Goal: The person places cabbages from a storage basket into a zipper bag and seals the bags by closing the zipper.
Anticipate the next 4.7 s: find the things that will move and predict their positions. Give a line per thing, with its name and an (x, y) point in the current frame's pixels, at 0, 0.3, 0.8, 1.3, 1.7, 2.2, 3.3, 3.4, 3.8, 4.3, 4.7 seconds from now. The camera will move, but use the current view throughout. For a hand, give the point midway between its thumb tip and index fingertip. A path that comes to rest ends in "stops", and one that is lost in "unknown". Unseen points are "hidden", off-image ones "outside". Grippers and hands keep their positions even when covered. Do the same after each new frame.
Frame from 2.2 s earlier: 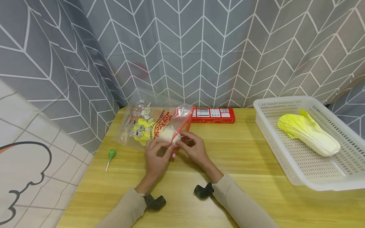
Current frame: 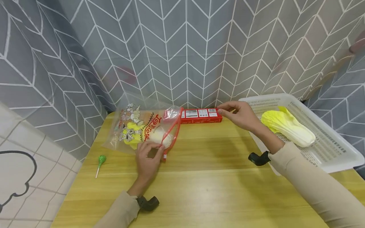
yellow-green napa cabbage: (288, 127) (288, 127) (288, 127) (288, 127) (288, 127) (288, 127) (278, 125) (277, 125) (278, 124) (279, 119) (279, 117)
right hand: (217, 111) (244, 104) (277, 106) (287, 112) (288, 115) (291, 120) (283, 122) (283, 123) (285, 125) (287, 118) (288, 115)

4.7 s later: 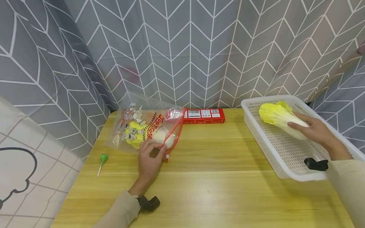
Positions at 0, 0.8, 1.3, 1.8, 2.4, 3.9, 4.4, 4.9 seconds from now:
yellow-green napa cabbage: (283, 119) (287, 107) (269, 98) (245, 96) (221, 97) (201, 129) (195, 134) (195, 140)
right hand: (292, 117) (297, 105) (280, 98) (253, 94) (229, 97) (211, 128) (205, 135) (204, 137)

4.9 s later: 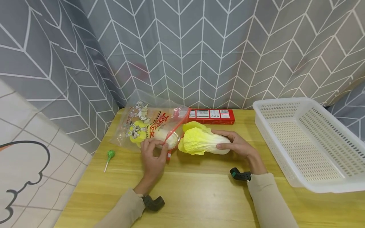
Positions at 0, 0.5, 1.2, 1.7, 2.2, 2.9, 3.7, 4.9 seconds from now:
clear Toy Story zipper bag: (151, 124) (150, 124) (147, 124) (143, 125) (140, 126) (142, 127) (143, 127) (145, 128)
yellow-green napa cabbage: (203, 141) (200, 131) (191, 135) (184, 140) (181, 139) (190, 130) (182, 132) (178, 128)
yellow-green napa cabbage: (153, 134) (153, 134) (153, 134) (146, 133) (147, 134) (146, 137) (148, 137) (150, 140)
right hand: (213, 139) (210, 132) (199, 137) (193, 141) (190, 141) (198, 128) (190, 134) (186, 127)

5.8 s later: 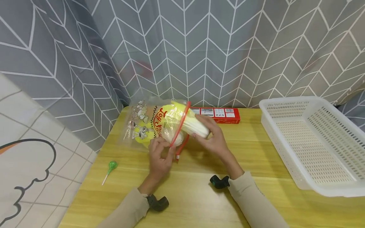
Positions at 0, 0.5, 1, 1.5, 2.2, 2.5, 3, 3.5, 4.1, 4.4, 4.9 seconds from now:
yellow-green napa cabbage: (185, 120) (184, 122) (180, 121) (180, 122) (181, 121) (180, 121) (180, 119) (179, 118) (174, 117) stops

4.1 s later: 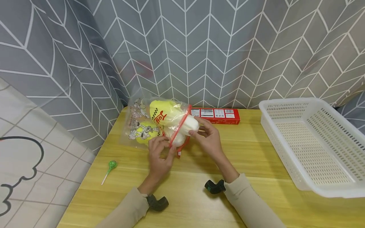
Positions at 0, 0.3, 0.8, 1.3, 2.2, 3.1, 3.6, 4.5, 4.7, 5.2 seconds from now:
clear Toy Story zipper bag: (155, 121) (155, 122) (158, 123) (158, 123) (159, 125) (163, 126) (162, 126) (162, 127) (162, 126) (167, 131)
yellow-green napa cabbage: (174, 118) (174, 118) (176, 116) (174, 114) (173, 117) (179, 116) (180, 117) (180, 117) (180, 117) (184, 121)
yellow-green napa cabbage: (160, 134) (161, 135) (163, 135) (163, 135) (164, 136) (166, 136) (166, 136) (167, 136) (167, 136) (174, 140)
left hand: (173, 148) (174, 150) (176, 152) (178, 152) (181, 153) (182, 151) (181, 150) (166, 135) (167, 135) (177, 141)
right hand: (190, 125) (191, 124) (193, 122) (192, 122) (192, 123) (203, 125) (207, 127) (207, 133) (209, 135) (217, 136)

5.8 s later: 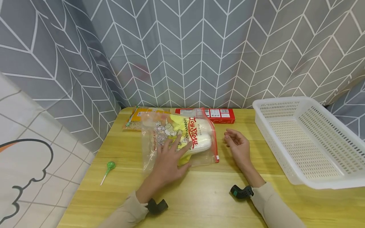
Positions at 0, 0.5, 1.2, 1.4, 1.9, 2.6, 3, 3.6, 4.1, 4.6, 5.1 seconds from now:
clear Toy Story zipper bag: (179, 138) (185, 146) (186, 150) (185, 150) (185, 151) (188, 151) (194, 151) (206, 154) (209, 158) stops
yellow-green napa cabbage: (190, 126) (195, 129) (195, 131) (194, 130) (194, 130) (194, 131) (194, 131) (197, 133) (198, 137) stops
yellow-green napa cabbage: (188, 145) (199, 152) (202, 153) (201, 153) (201, 152) (206, 152) (210, 150) (218, 147) (224, 150) stops
left hand: (190, 153) (195, 162) (192, 146) (188, 142) (187, 142) (184, 141) (185, 141) (195, 152) (195, 158) (188, 148) (190, 152)
right hand: (225, 133) (225, 133) (228, 132) (227, 136) (227, 152) (230, 144) (233, 140) (233, 131) stops

